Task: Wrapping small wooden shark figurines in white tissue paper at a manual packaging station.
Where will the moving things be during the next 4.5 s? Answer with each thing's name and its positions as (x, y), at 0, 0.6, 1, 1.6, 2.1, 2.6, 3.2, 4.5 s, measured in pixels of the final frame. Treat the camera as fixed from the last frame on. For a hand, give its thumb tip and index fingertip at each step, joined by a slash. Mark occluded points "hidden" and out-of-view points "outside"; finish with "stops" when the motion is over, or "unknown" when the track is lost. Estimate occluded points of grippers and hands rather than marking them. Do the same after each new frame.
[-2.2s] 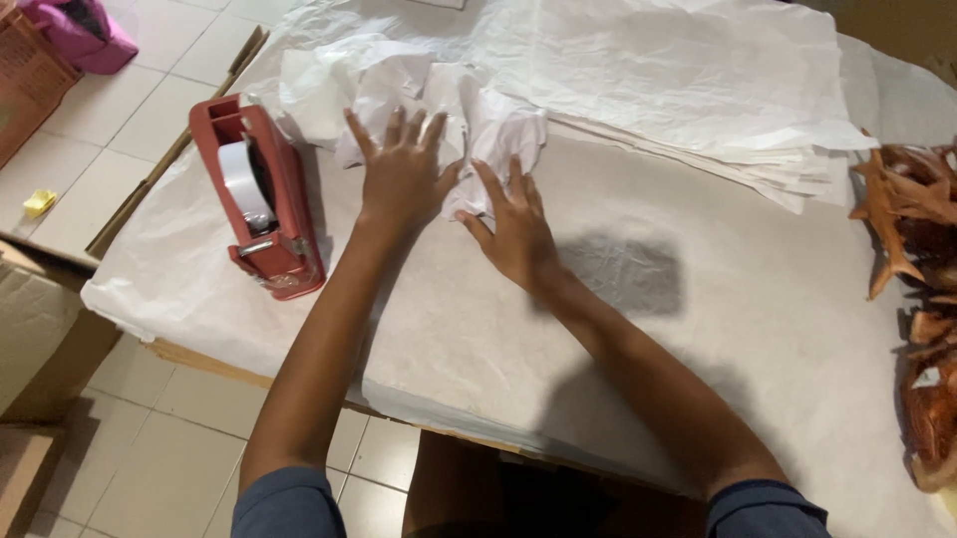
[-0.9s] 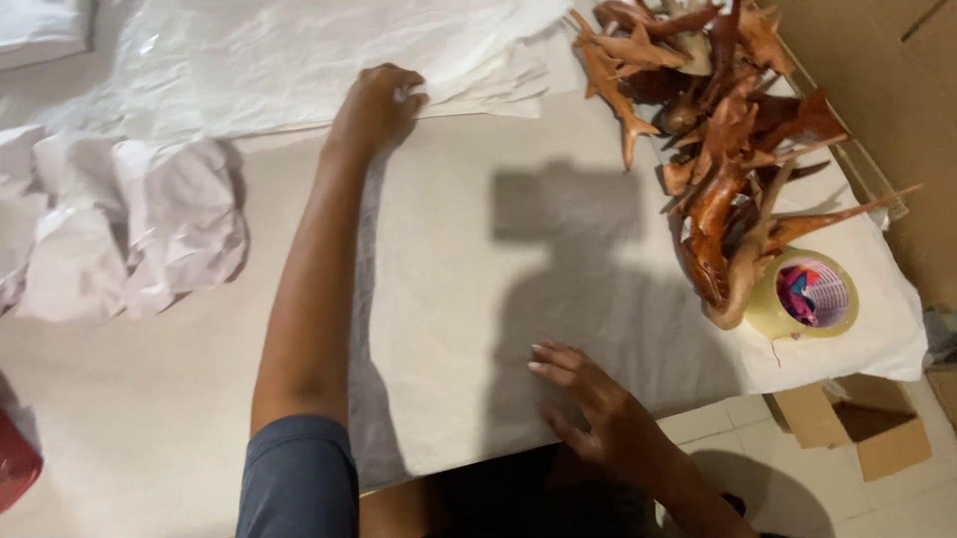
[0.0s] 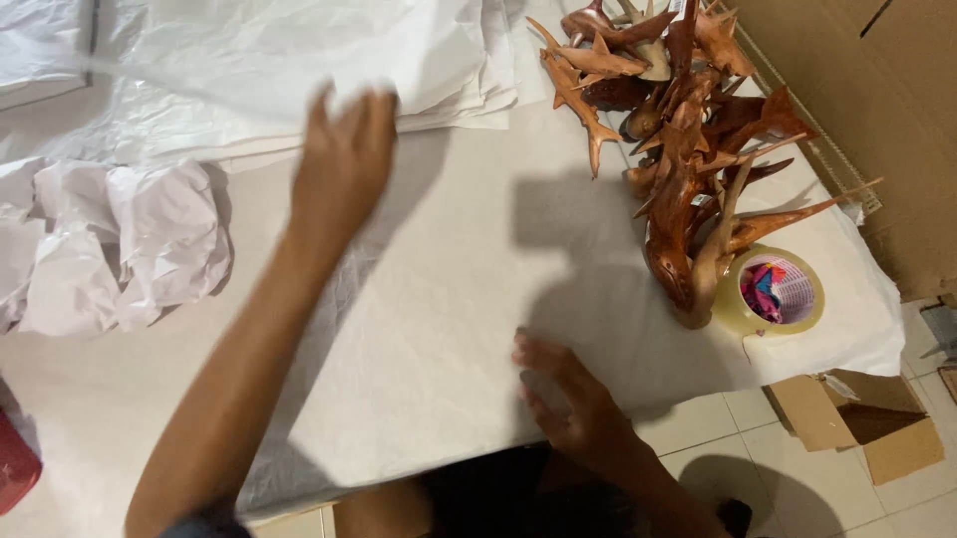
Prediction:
white tissue paper sheet: (284, 37) (389, 264) (397, 284) (368, 291) stops
dark red-brown wooden shark: (670, 221) (670, 221) (670, 221) (670, 221) (670, 221) (670, 221) (687, 217) (684, 204)
left hand: (376, 112)/(387, 97) (436, 424)/(428, 398) (330, 463)/(318, 401) (297, 473)/(285, 407) (214, 439)/(233, 455) unknown
right hand: (526, 391)/(518, 357) (527, 352)/(493, 338) (531, 395)/(503, 368) (579, 411)/(558, 391) (722, 326)/(707, 314) (654, 268)/(686, 226) (689, 264)/(727, 228) (676, 264)/(698, 234)

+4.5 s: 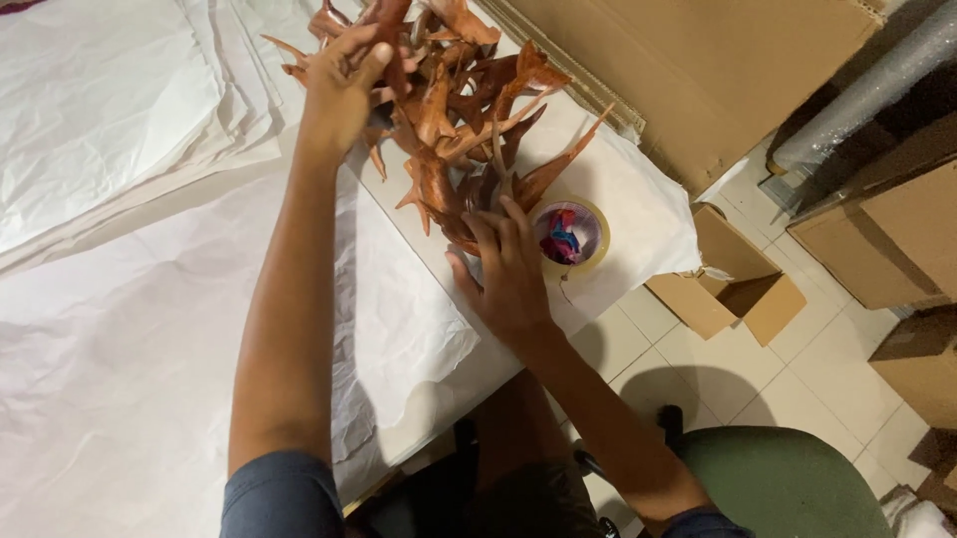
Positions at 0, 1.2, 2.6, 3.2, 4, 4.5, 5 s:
reddish wooden shark with barcode sticker: (389, 33) (461, 146) (464, 147) (568, 104) (489, 154) (484, 205) (479, 205)
large glossy brown wooden shark: hidden (348, 31) (348, 31) (348, 31) (348, 31) (372, 32) (324, 2)
dark red-brown wooden shark: (437, 194) (454, 218) (454, 218) (427, 219) (440, 242) stops
left hand: (387, 46)/(401, 45) (369, 177)/(370, 176) (360, 167)/(329, 121) (411, 136)/(398, 119) (399, 156)/(389, 154) (370, 49)/(361, 16) (319, 2)/outside
right hand: (456, 251)/(466, 216) (503, 153)/(491, 109) (530, 149)/(522, 109) (620, 126)/(622, 92) (543, 147)/(541, 135) (529, 190)/(527, 173) (519, 191)/(517, 177)

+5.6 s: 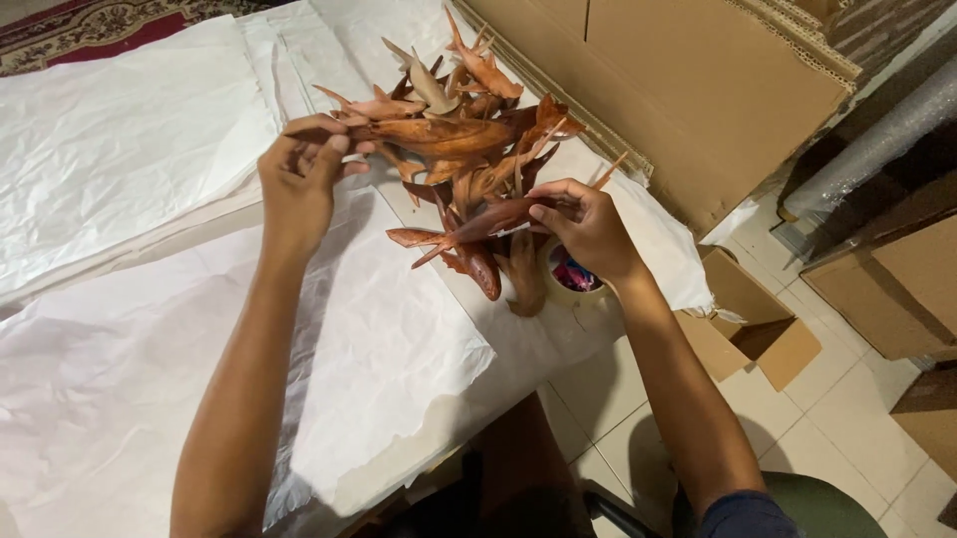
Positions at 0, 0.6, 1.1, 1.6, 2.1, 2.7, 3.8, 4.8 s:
reddish wooden shark with barcode sticker: (498, 220) (500, 215) (501, 217) (536, 203) (544, 167) (577, 142) (321, 220) (174, 397)
large glossy brown wooden shark: (446, 136) (461, 125) (456, 125) (430, 98) (442, 94) (441, 81) (434, 101) (434, 101)
left hand: (343, 136)/(343, 128) (379, 126)/(380, 124) (383, 132)/(382, 125) (354, 122)/(356, 117) (383, 119)/(378, 117) (383, 118)/(378, 112) (343, 253)/(326, 193) (164, 439)/(147, 386)
right hand: (532, 205)/(530, 191) (533, 201)/(530, 185) (535, 206)/(532, 194) (589, 224)/(598, 200) (608, 176)/(581, 175) (636, 164)/(611, 170) (403, 226)/(387, 216) (255, 358)/(240, 350)

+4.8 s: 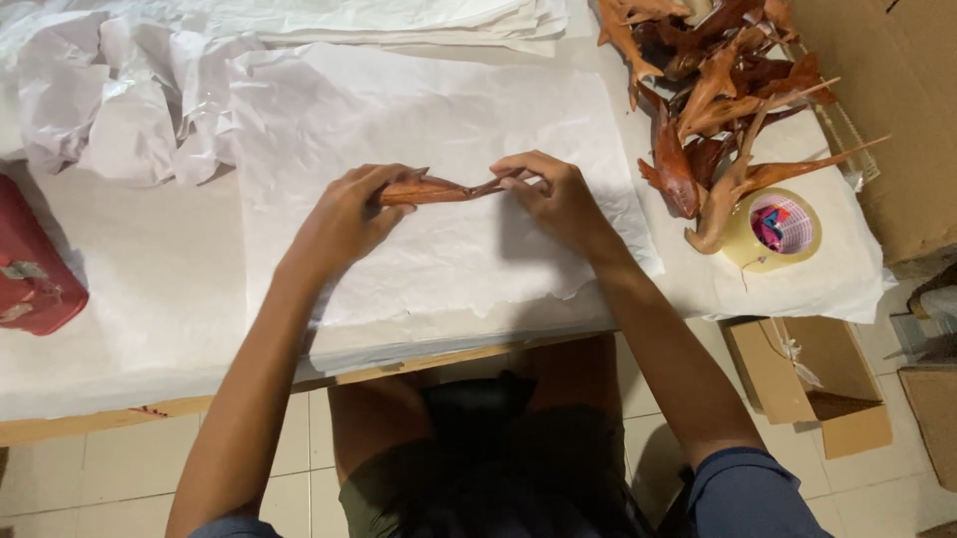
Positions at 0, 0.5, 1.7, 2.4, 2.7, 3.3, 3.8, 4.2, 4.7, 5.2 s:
left hand: (408, 219)/(414, 173) (387, 216)/(388, 174) (382, 213)/(378, 177) (385, 212)/(382, 178) (383, 210)/(382, 177) (384, 202)/(380, 177) (386, 202)/(386, 174) (389, 211)/(387, 177) (383, 199)/(385, 177) (385, 205)/(386, 178)
right hand: (502, 187)/(491, 176) (509, 195)/(505, 190) (510, 201)/(513, 179) (515, 202)/(517, 186) (513, 207)/(514, 186) (514, 181)/(509, 167) (519, 174)/(511, 158) (518, 190)/(513, 168) (529, 170)/(515, 163) (510, 191)/(510, 166)

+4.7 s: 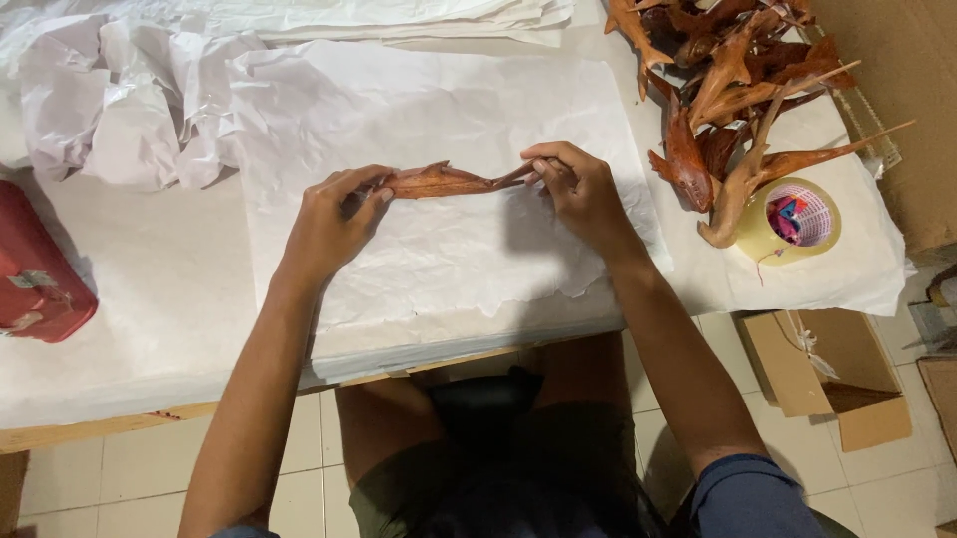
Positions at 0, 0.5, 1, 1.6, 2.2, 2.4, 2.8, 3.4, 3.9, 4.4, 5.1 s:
left hand: (388, 195)/(391, 173) (391, 202)/(392, 175) (397, 218)/(395, 178) (394, 223)/(388, 168) (471, 316)/(469, 295) (460, 309)/(464, 296) (450, 312)/(453, 306) (457, 305)/(459, 298) (440, 329)/(442, 299) (359, 331)/(371, 305) (438, 325)/(454, 295)
right hand: (538, 163)/(523, 156) (518, 185)/(519, 159) (514, 202)/(513, 171) (522, 209)/(527, 155) (476, 211)/(462, 183) (467, 199)/(452, 173) (467, 198)/(454, 176) (466, 200)/(454, 168) (519, 312)/(510, 273) (590, 287)/(579, 272) (595, 282)/(591, 278)

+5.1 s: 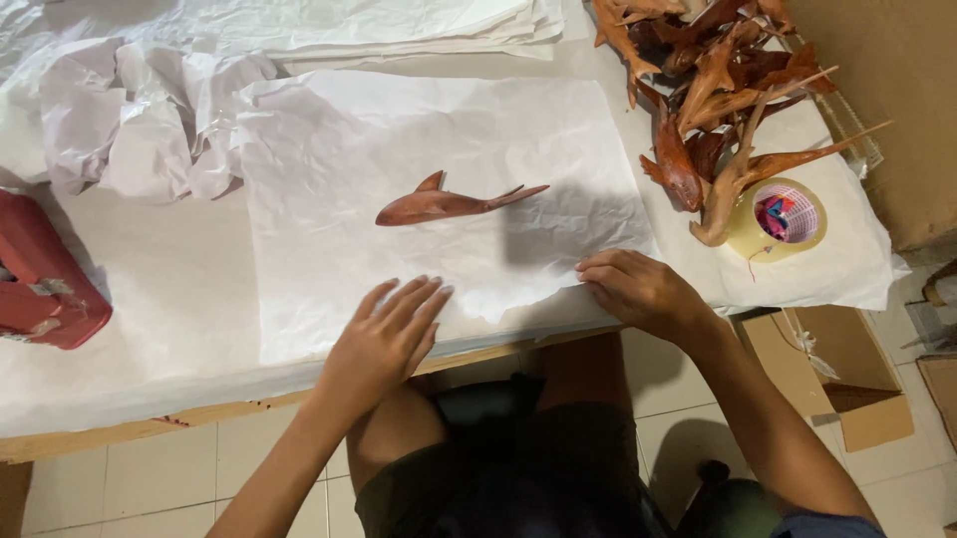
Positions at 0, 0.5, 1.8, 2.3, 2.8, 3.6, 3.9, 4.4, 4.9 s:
white tissue paper sheet: (441, 206) (445, 202) (448, 155) (449, 157) (446, 157) (440, 157) (437, 165) (436, 186) (429, 188)
left hand: (438, 327)/(453, 297) (452, 304)/(463, 292) (423, 169)/(426, 163) (423, 171)/(420, 165) (453, 237)/(453, 186) (442, 231)/(446, 190) (428, 217)/(441, 189) (424, 219)/(428, 205) (424, 236)/(424, 224)
right hand: (589, 283)/(585, 279) (496, 240)/(480, 218) (450, 231)/(433, 183) (491, 222)/(479, 178) (484, 216)/(481, 175) (419, 105)/(409, 72) (424, 115)/(422, 113) (443, 210)/(436, 199) (450, 217)/(437, 205)

